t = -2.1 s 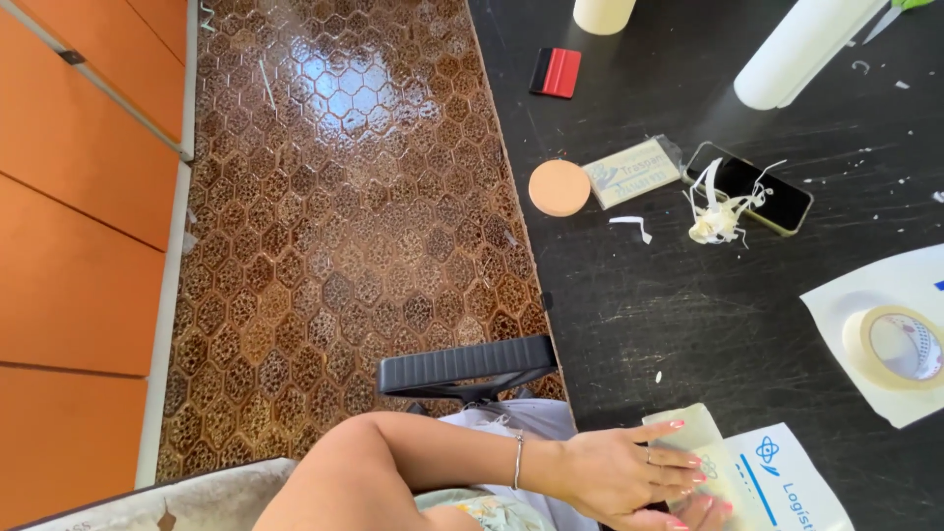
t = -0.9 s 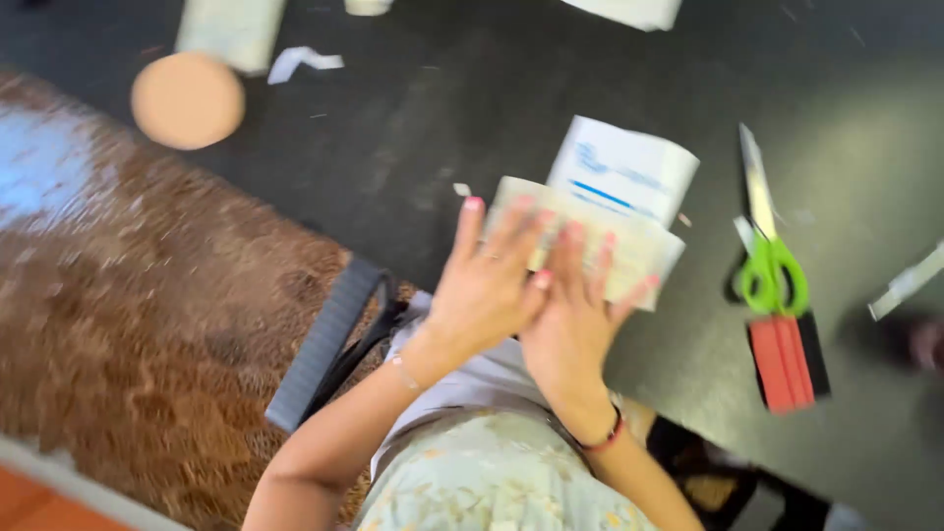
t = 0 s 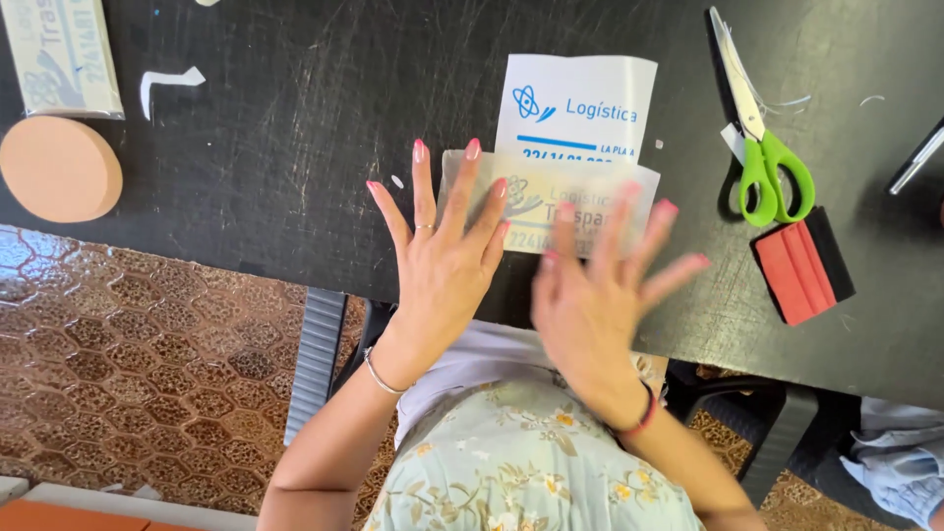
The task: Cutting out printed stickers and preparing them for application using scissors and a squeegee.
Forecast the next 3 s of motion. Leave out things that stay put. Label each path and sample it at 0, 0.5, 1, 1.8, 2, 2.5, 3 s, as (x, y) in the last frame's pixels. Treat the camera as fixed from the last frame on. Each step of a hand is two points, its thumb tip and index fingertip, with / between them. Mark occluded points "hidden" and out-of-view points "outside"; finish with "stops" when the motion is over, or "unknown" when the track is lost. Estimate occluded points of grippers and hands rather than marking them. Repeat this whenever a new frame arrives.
tape-covered Logística Traspam sticker: (558, 209) (556, 208) (553, 206) (554, 197) (546, 200) (539, 187) (538, 188)
left hand: (503, 218)/(503, 189) (497, 220)/(504, 190) (559, 227)/(568, 194) (196, 262)/(189, 191) (443, 264)/(457, 205) (554, 252)/(551, 211) (548, 262)/(547, 213)
right hand: (553, 249)/(557, 195) (605, 232)/(601, 188) (612, 244)/(623, 197) (574, 245)/(584, 198) (567, 236)/(581, 197) (556, 225)/(572, 183) (560, 221)/(572, 181)

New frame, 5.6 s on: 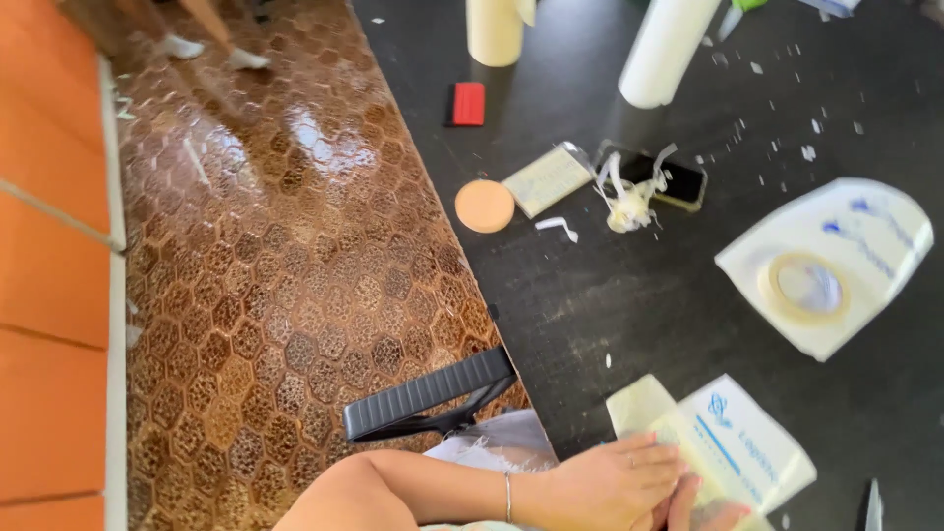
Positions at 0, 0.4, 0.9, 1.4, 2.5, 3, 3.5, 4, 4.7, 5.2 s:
tape-covered Logística Traspam sticker: (687, 457) (690, 471) (695, 474) (697, 470) (697, 470) (694, 472) (703, 474) (698, 472) (733, 409) (800, 379)
white sheet with blue Logística logo: (748, 441) (745, 436) (734, 443) (747, 431) (746, 434) (744, 433) (750, 433) (754, 429) (789, 356) (830, 338)
green-handled scissors: (873, 510) (873, 510) (873, 510) (873, 510) (873, 510) (873, 510) (873, 510) (873, 510) outside outside
left hand: (654, 503)/(668, 482) (609, 454)/(644, 442) (622, 453)/(643, 443) (646, 451)/(687, 429) (660, 456)/(696, 434) (645, 448)/(691, 439) (636, 410)/(648, 396) (632, 484)/(630, 512) (732, 420)/(731, 388) (790, 388)/(797, 360)

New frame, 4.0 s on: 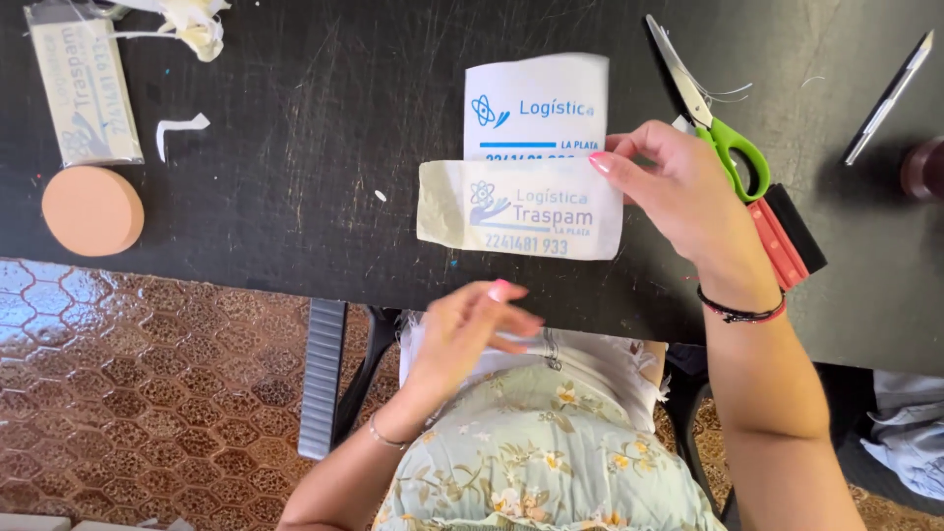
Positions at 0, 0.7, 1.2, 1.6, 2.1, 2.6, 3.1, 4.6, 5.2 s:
tape-covered Logística Traspam sticker: (528, 209) (485, 144) (483, 64) (520, 36) (553, 76) (559, 106) (558, 114) (563, 66) (607, 92)
white sheet with blue Logística logo: (535, 109) (479, 14) outside outside outside outside outside outside (791, 68)
green-handled scissors: (706, 125) (705, 129) (707, 123) (672, 231) (629, 205) (638, 218) (637, 223) (652, 225) (627, 239)
left hand: (494, 283)/(520, 291) (488, 168)/(469, 119) (482, 94)/(470, 34) (518, 65)/outside (543, 108)/(553, 45) (551, 134)/(566, 52) (553, 146)/(557, 58) (585, 87)/(551, 31) (611, 124)/(605, 6)
right hand: (595, 162)/(610, 162) (752, 178)/(763, 166) (717, 180)/(750, 191) (654, 272)/(605, 292) (580, 251)/(584, 272) (587, 271)/(587, 283) (582, 253)/(596, 297) (625, 280)/(615, 312) (587, 302)/(594, 316)

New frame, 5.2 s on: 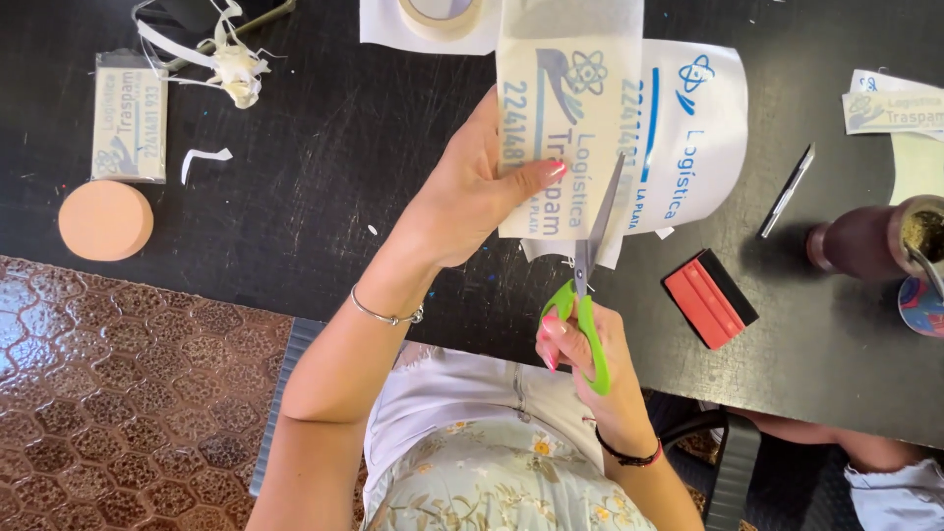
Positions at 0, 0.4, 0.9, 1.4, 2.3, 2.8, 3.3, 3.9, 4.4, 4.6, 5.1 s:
tape-covered Logística Traspam sticker: (558, 140) (569, 138) (574, 142) (592, 176) (589, 209) (533, 235) (492, 231) (402, 198) (320, 162) (325, 163) (482, 203)
white sheet with blue Logística logo: (689, 140) (691, 138) (700, 136) (725, 164) (744, 187) (665, 208) (564, 172) (476, 165) stops
green-handled scissors: (583, 274) (584, 276) (582, 279) (605, 272) (613, 278) (581, 266) (538, 253) (453, 187) (468, 169) (615, 112) (571, 265)
left hand: (561, 164)/(559, 88) (569, 167)/(569, 88) (571, 167)/(572, 84) (588, 207)/(597, 125) (581, 238)/(592, 164) (532, 257)/(543, 197) (495, 253)/(501, 190) (408, 215)/(409, 172) (317, 153)/(320, 119) (323, 151)/(334, 128) (471, 202)/(487, 204)
right hand: (546, 320)/(554, 339) (543, 319)/(549, 342) (536, 309)/(569, 357) (548, 299)/(557, 338) (552, 301)/(561, 332) (533, 317)/(533, 337) (499, 288)/(503, 313) (433, 210)/(441, 260) (517, 191)/(466, 276) (628, 168)/(578, 238) (573, 324)/(589, 346)

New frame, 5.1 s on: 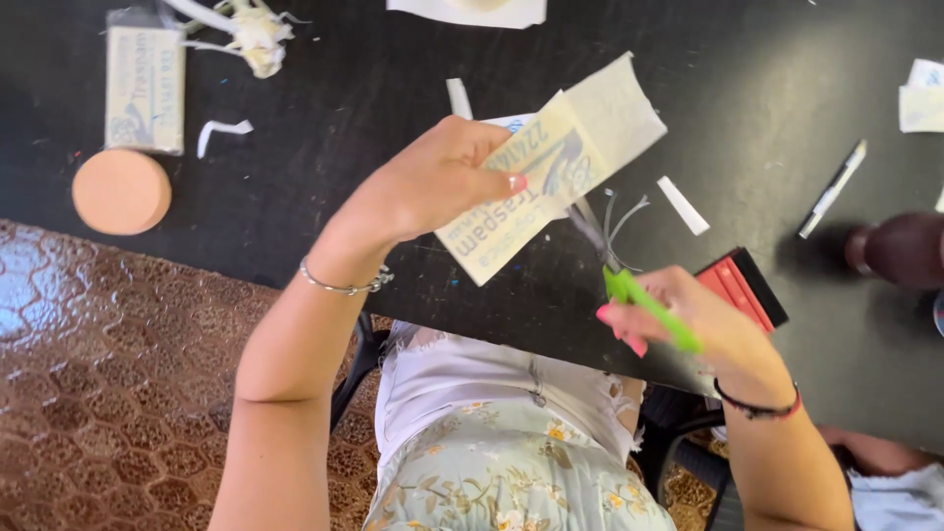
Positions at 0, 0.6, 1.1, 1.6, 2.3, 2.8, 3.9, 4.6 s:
tape-covered Logística Traspam sticker: (522, 189) (534, 209) (558, 212) (571, 236) (631, 155) (664, 74) (686, 145) outside
green-handled scissors: (608, 257) (640, 251) (656, 259) (661, 255) (711, 172) (792, 96) (828, 133) (714, 136)
left hand: (512, 187)/(526, 189) (523, 201)/(538, 214) (550, 205)/(560, 222) (564, 219)/(574, 241) (627, 161)/(630, 160) (662, 96)/(673, 82) (671, 148)/(649, 139) outside
right hand: (608, 319)/(622, 341) (632, 306)/(631, 341) (632, 304)/(660, 347) (627, 297)/(651, 340) (707, 188)/(675, 247) (693, 130)/(689, 134) (729, 141)/(737, 144) (660, 175)/(634, 212)

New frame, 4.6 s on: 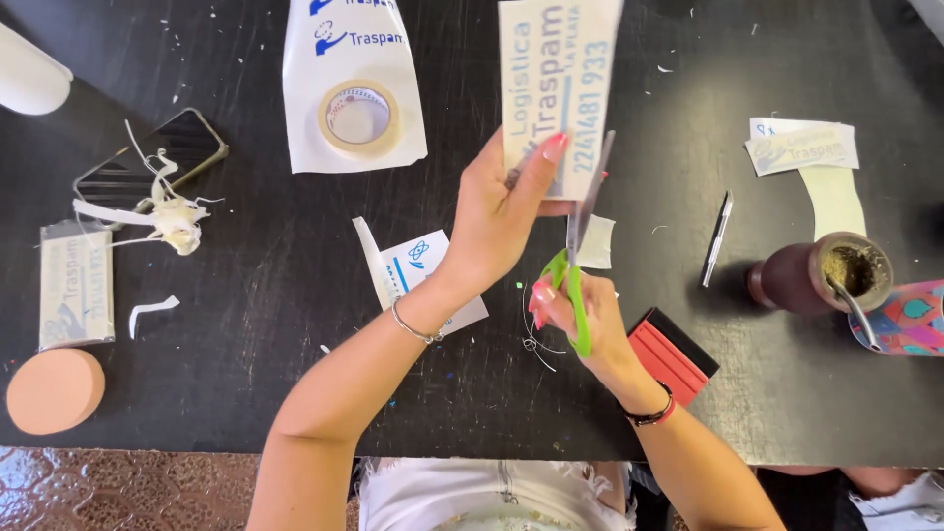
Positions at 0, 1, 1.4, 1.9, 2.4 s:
tape-covered Logística Traspam sticker: (558, 91) (580, 106) (583, 111) (621, 142) (635, 155)
green-handled scissors: (575, 242) (585, 247) (585, 250) (609, 255) (613, 268)
left hand: (559, 136)/(564, 134) (572, 153)/(578, 145) (573, 161)/(581, 144) (596, 193)/(606, 165) (610, 208)/(620, 190)
right hand: (538, 286)/(532, 317) (543, 280)/(539, 318) (541, 277)/(549, 325) (560, 277)/(569, 320) (570, 266)/(577, 311)

